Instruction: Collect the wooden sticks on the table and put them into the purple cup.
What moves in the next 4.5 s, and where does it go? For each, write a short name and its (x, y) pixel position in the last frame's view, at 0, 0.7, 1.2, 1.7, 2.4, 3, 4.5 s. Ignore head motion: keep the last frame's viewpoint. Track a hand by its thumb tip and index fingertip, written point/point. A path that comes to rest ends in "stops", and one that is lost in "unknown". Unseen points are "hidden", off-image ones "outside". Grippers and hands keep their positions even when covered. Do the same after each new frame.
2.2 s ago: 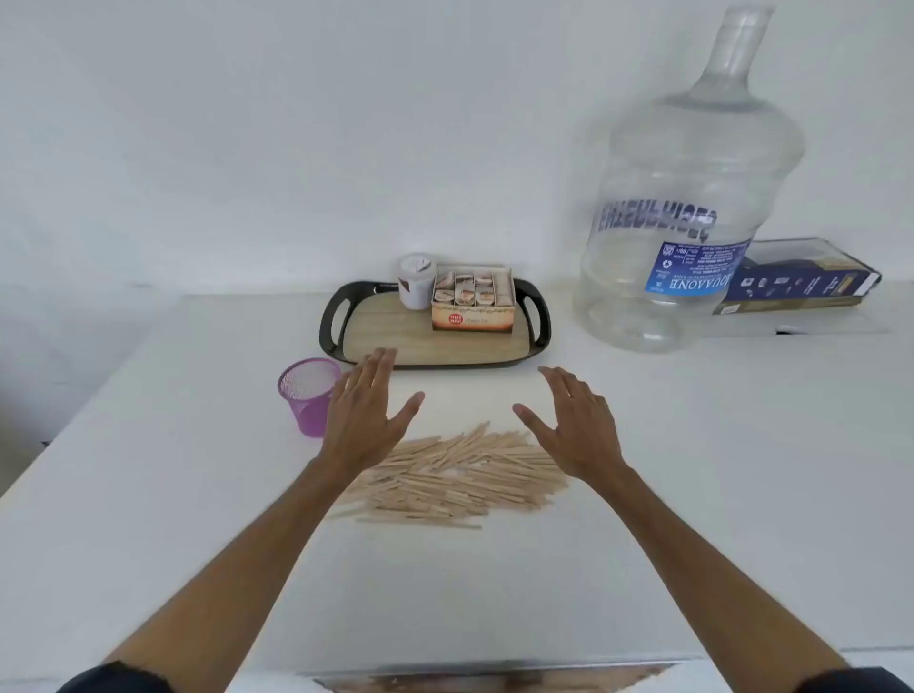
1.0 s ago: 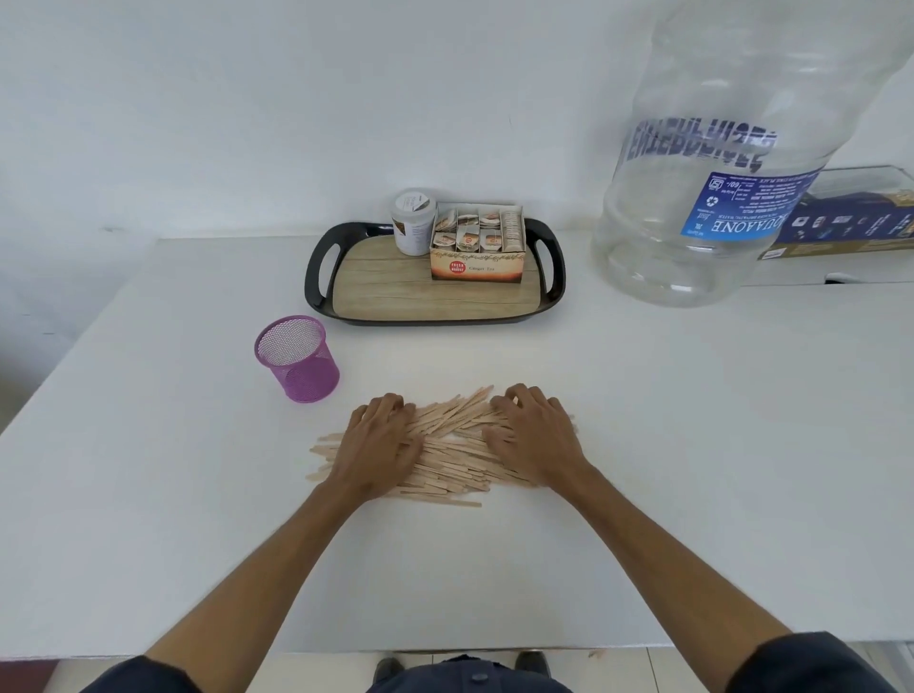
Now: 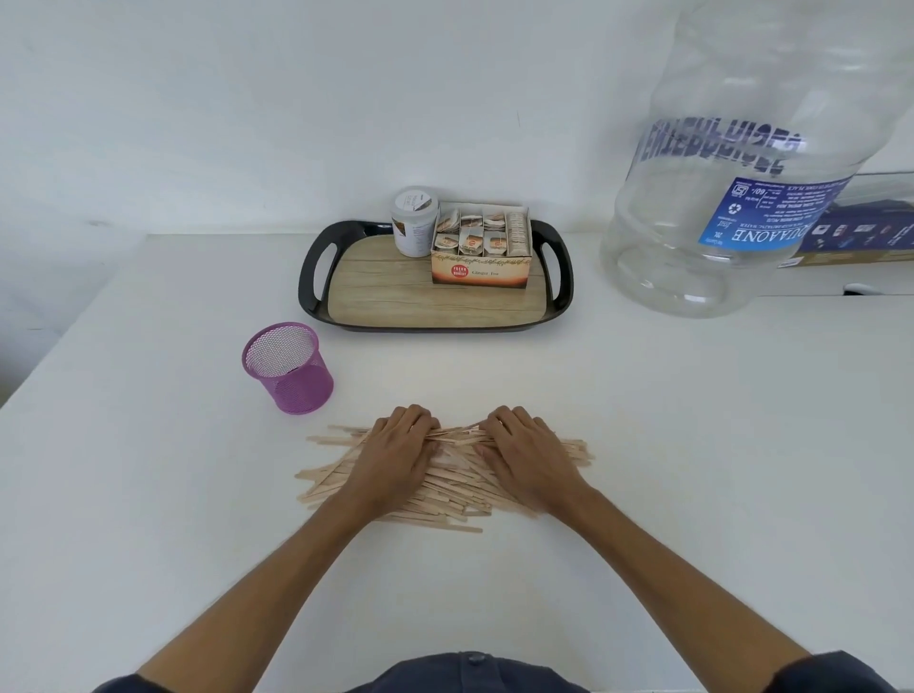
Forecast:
bunch of wooden sticks: (423, 434) (424, 398) (434, 380) (398, 342) (413, 393) (409, 397) (415, 404)
bunch of wooden sticks: (486, 433) (488, 390) (507, 356) (529, 326) (494, 388) (493, 397) (510, 403)
left hand: (432, 442)/(436, 430) (410, 399)/(423, 400) (446, 395)/(425, 397) (425, 330)/(412, 381) (431, 372)/(414, 423) (436, 368)/(417, 419) (439, 378)/(414, 427)
right hand: (481, 442)/(485, 432) (493, 385)/(508, 403) (468, 363)/(509, 388) (500, 295)/(511, 351) (484, 362)/(501, 409) (469, 370)/(498, 412) (484, 367)/(506, 422)

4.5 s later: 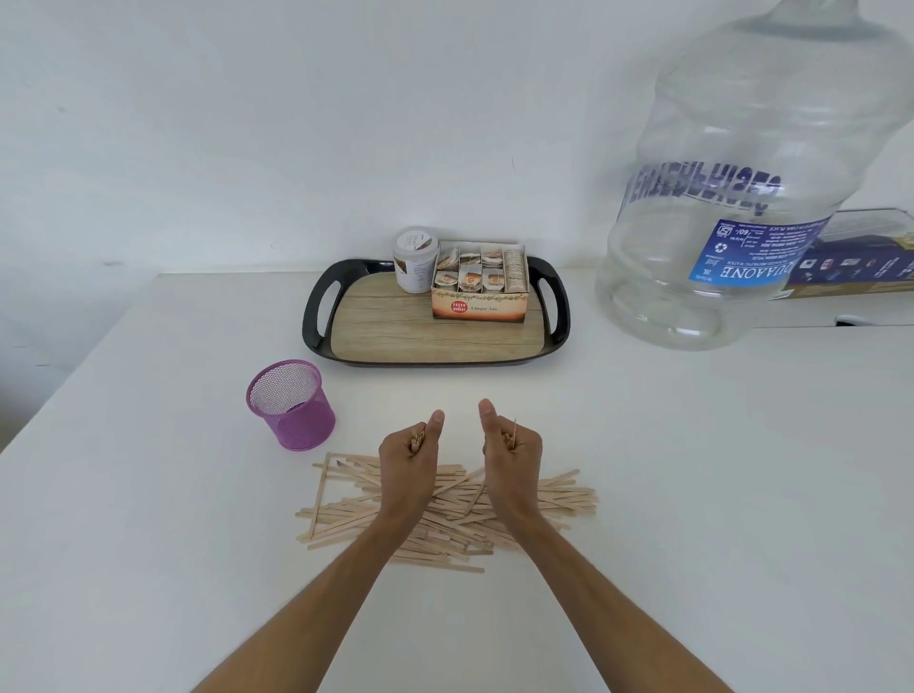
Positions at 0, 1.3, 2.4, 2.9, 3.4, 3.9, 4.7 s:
bunch of wooden sticks: (416, 440) (314, 389) (282, 387) hidden hidden hidden hidden
bunch of wooden sticks: (510, 439) (394, 387) (291, 387) hidden hidden hidden hidden
bunch of wooden sticks: hidden hidden hidden hidden hidden (428, 488) (414, 430)
bunch of wooden sticks: hidden hidden hidden hidden hidden (488, 486) (505, 427)
left hand: (440, 414)/(415, 463) (289, 329)/(340, 371) (262, 351)/(259, 344) (392, 462)/(370, 430) (425, 487)/(419, 462) (430, 496)/(435, 481) (393, 432)/(388, 447)
right hand: (483, 403)/(506, 458) (413, 331)/(407, 367) (346, 331)/(338, 334) (465, 438)/(478, 425) (491, 514)/(498, 471) (487, 487)/(481, 473) (530, 439)/(534, 448)

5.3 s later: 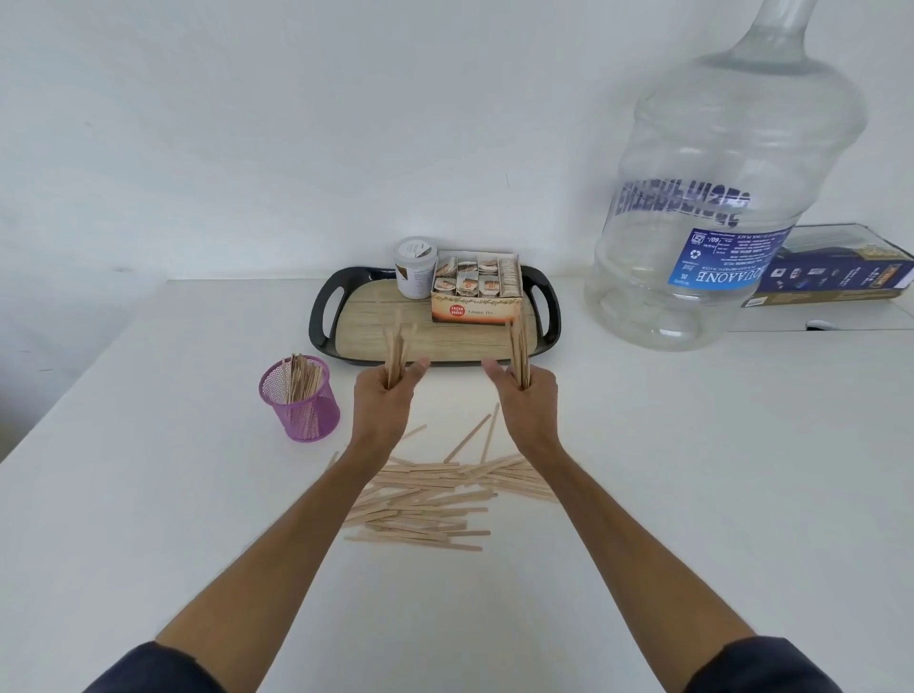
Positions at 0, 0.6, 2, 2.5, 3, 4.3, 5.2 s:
bunch of wooden sticks: (394, 360) (413, 412) (415, 428) (417, 430) (417, 432) (276, 369) hidden
bunch of wooden sticks: (520, 357) (500, 402) (475, 388) (477, 420) (493, 418) (320, 364) hidden
left hand: (426, 362)/(403, 397) (432, 399)/(416, 445) (435, 404)/(417, 454) (436, 409)/(420, 453) (446, 413)/(421, 456) (259, 317)/(295, 342) (397, 486)/(393, 445)
right hand: (483, 363)/(521, 394) (482, 392)/(492, 435) (460, 378)/(479, 411) (460, 400)/(481, 436) (463, 398)/(485, 434) (322, 313)/(294, 335) (456, 437)/(452, 424)

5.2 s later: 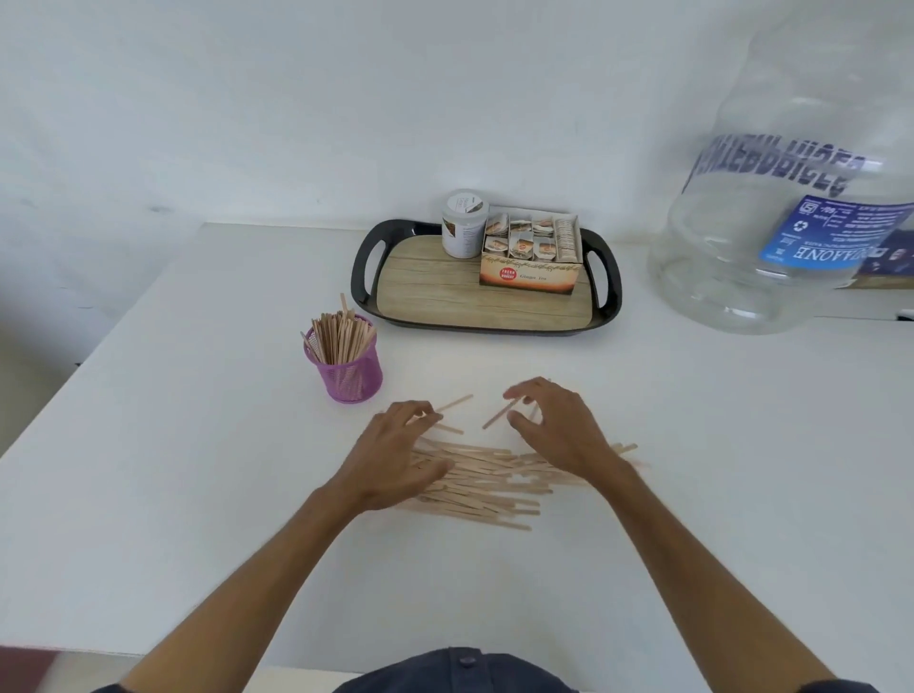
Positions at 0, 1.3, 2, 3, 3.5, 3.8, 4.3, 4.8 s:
bunch of wooden sticks: hidden (465, 453) (463, 407) (425, 349) (447, 335) (461, 358) (464, 356) (471, 364)
bunch of wooden sticks: hidden (546, 455) (536, 458) (531, 379) (560, 354) (561, 365) stops
left hand: (447, 460)/(441, 415) (462, 456)/(467, 453) (450, 410)/(455, 417) (450, 342)/(438, 370) (469, 328)/(458, 376) (483, 354)/(470, 397) (487, 348)/(466, 395) (491, 354)/(468, 404)
right hand: (510, 413)/(504, 398) (548, 451)/(549, 449) (493, 468)/(495, 434) (535, 386)/(517, 393) (534, 349)/(565, 380) (535, 363)/(553, 399) (555, 364)/(556, 392) (548, 340)/(556, 391)

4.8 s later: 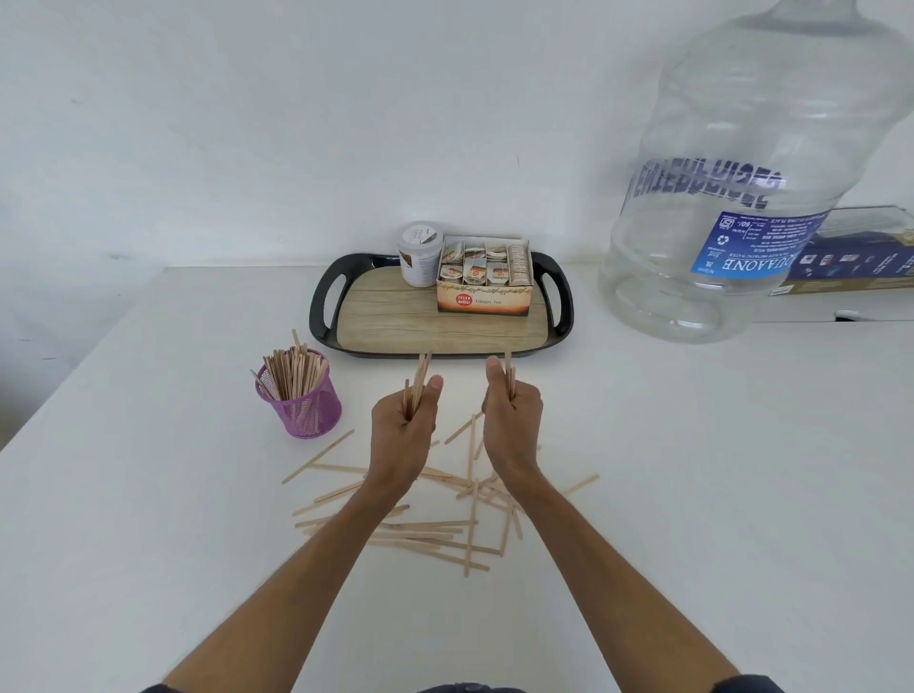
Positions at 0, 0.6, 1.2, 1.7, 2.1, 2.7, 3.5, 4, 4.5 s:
bunch of wooden sticks: (416, 390) (410, 400) (401, 398) (412, 431) (415, 437) (365, 408) (271, 358) hidden hidden
bunch of wooden sticks: (510, 381) (506, 388) (495, 404) (497, 427) (493, 430) (469, 414) (318, 356) hidden hidden
left hand: (435, 380)/(416, 431) (430, 387)/(420, 438) (418, 378)/(425, 432) (436, 415)/(418, 469) (438, 411)/(424, 464) (373, 379)/(411, 413) (250, 316)/(271, 325) (253, 337)/(240, 322) (397, 517)/(385, 443)
right hand: (491, 362)/(500, 412) (471, 364)/(500, 419) (477, 382)/(490, 428) (474, 410)/(491, 453) (476, 402)/(487, 452) (461, 375)/(439, 415) (312, 314)/(290, 317) (343, 337)/(347, 333) (489, 456)/(480, 425)

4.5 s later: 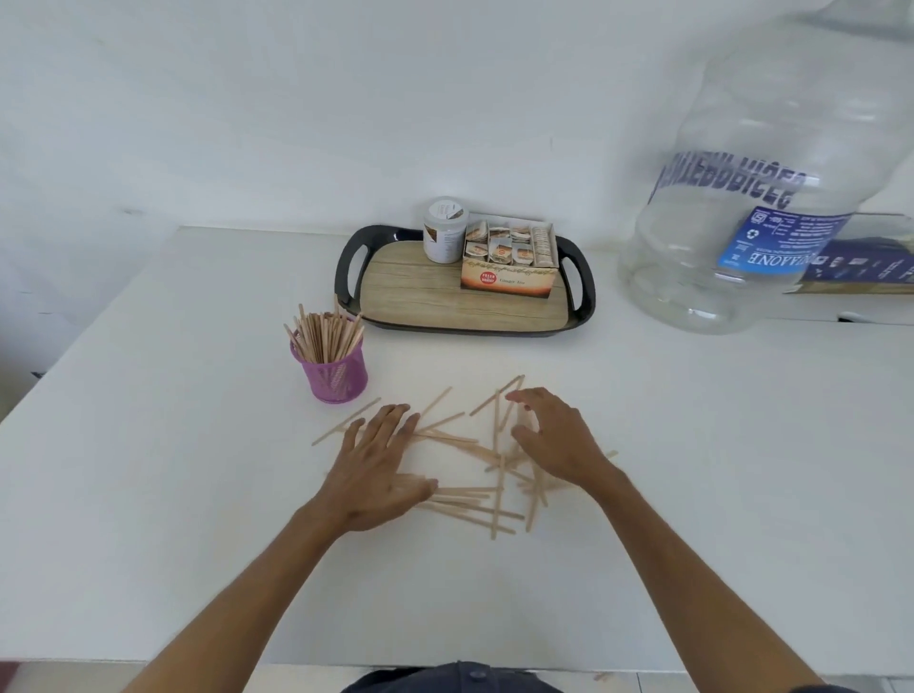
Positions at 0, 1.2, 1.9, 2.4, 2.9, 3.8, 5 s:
bunch of wooden sticks: hidden (437, 460) (442, 461) (445, 458) (461, 436) (445, 398) (451, 431)
bunch of wooden sticks: hidden (533, 447) (535, 455) (536, 457) (541, 427) (546, 389) (537, 428)
left hand: (431, 481)/(416, 412) (451, 464)/(455, 450) (461, 461)/(464, 455) (452, 455)/(459, 454) (444, 435)/(452, 436) (438, 393)/(448, 387) (463, 406)/(463, 462)
right hand: (517, 429)/(507, 400) (536, 446)/(518, 432) (529, 459)/(526, 450) (540, 451)/(538, 451) (556, 428)/(541, 428) (537, 377)/(546, 400) (523, 414)/(543, 462)

